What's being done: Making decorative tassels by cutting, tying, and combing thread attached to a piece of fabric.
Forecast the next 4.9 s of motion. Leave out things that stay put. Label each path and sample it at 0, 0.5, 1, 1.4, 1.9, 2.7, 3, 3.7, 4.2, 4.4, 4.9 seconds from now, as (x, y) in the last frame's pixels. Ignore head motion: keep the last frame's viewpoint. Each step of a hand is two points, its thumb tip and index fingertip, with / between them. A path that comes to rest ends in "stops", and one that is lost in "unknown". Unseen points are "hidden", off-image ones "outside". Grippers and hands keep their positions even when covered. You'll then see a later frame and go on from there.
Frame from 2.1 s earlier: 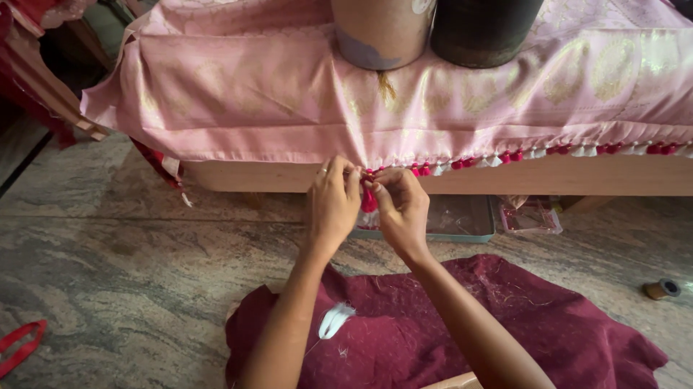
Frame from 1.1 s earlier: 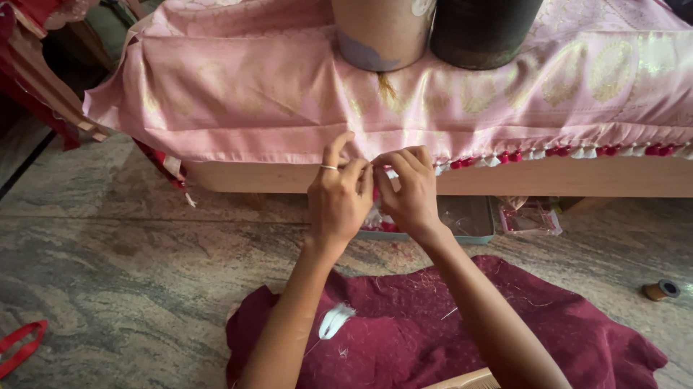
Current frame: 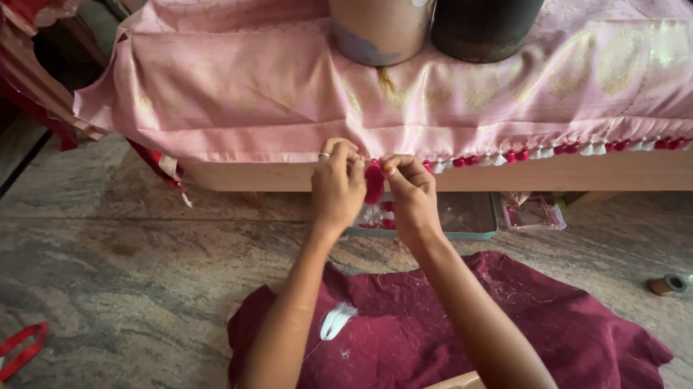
large black-handled scissors: hidden hidden hidden hidden hidden outside outside (433, 247) (424, 239) stops
red thread bundle with needle: (374, 184) (378, 187) (372, 187) (376, 187) (368, 193) (362, 184) (360, 177) (344, 183) (347, 184) stops
left hand: (363, 159)/(360, 163) (354, 144)/(366, 160) (360, 170)/(359, 169) (371, 162)/(379, 169) (371, 155)/(373, 175) (358, 166)/(345, 173) (353, 169)/(347, 176) (340, 173)/(346, 177) (344, 177)/(347, 182) stops
right hand: (387, 165)/(387, 166) (394, 161)/(394, 159) (389, 168)/(387, 170) (395, 162)/(391, 161) (383, 166)/(382, 167) outside outside (456, 288)/(470, 292) (446, 276)/(453, 281) (449, 279)/(462, 286) (445, 273)/(450, 280)

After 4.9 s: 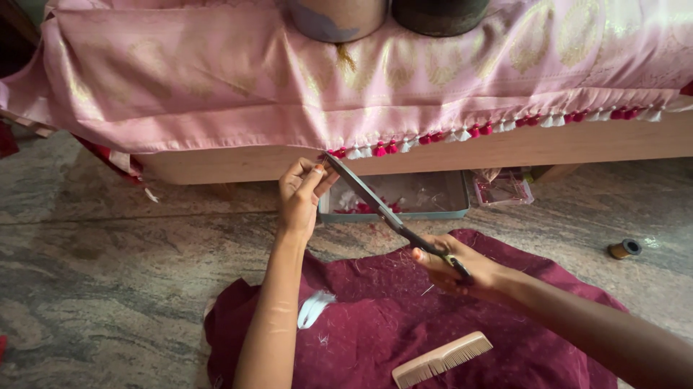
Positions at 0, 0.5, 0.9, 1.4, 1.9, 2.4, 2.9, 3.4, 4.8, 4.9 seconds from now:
large black-handled scissors: (396, 223) (418, 228) (438, 196) (426, 182) (403, 183) (401, 186) (402, 188) (405, 186) hidden hidden
red thread bundle with needle: (321, 172) (327, 166) (324, 190) (314, 194) (316, 196) (316, 198) (318, 199) (321, 198) (401, 276) (441, 299)
left hand: (319, 166)/(321, 173) (327, 150)/(334, 150) (337, 165)/(347, 172) (329, 173)/(341, 181) (329, 177)/(341, 179) (331, 177)/(342, 180) (332, 177)/(343, 178) (333, 175)/(342, 179) (331, 209)/(328, 211) (332, 212)/(326, 211)
right hand: (418, 253)/(424, 260) (437, 266)/(450, 269) (466, 232)/(475, 225) (452, 227)/(486, 203) (427, 223)/(459, 202) (426, 225)/(464, 206) (426, 229)/(461, 207) (429, 225)/(457, 206) (410, 292)/(407, 294) (457, 326)/(454, 323)

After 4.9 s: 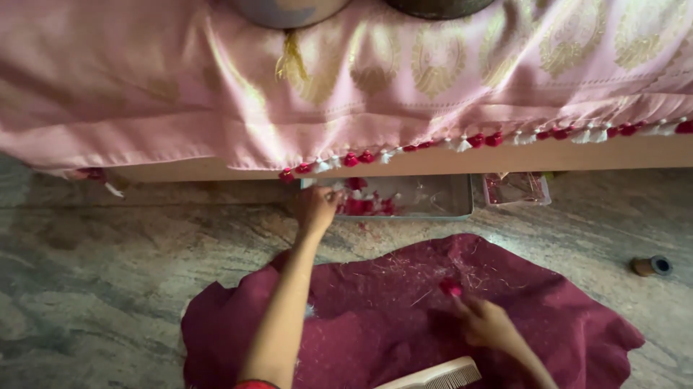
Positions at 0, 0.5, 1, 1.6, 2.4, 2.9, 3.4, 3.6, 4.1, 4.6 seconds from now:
large black-handled scissors: hidden hidden hidden hidden hidden outside (477, 333) (483, 245) (461, 187) (486, 220)
red thread bundle with needle: (450, 287) (495, 319) stops
left hand: (339, 190)/(332, 188) (291, 137)/(301, 132) (329, 143)/(328, 144) (307, 133)/(313, 134) (347, 126)/(351, 130) (350, 157)/(350, 148) (266, 133)/(332, 109) (258, 141)/(334, 112) (267, 136)/(345, 121) (272, 140)/(338, 137)
right hand: (464, 311)/(461, 307) (448, 263)/(453, 255) (355, 142)/(354, 138) (358, 159)/(361, 149) (419, 289)/(412, 289) unknown

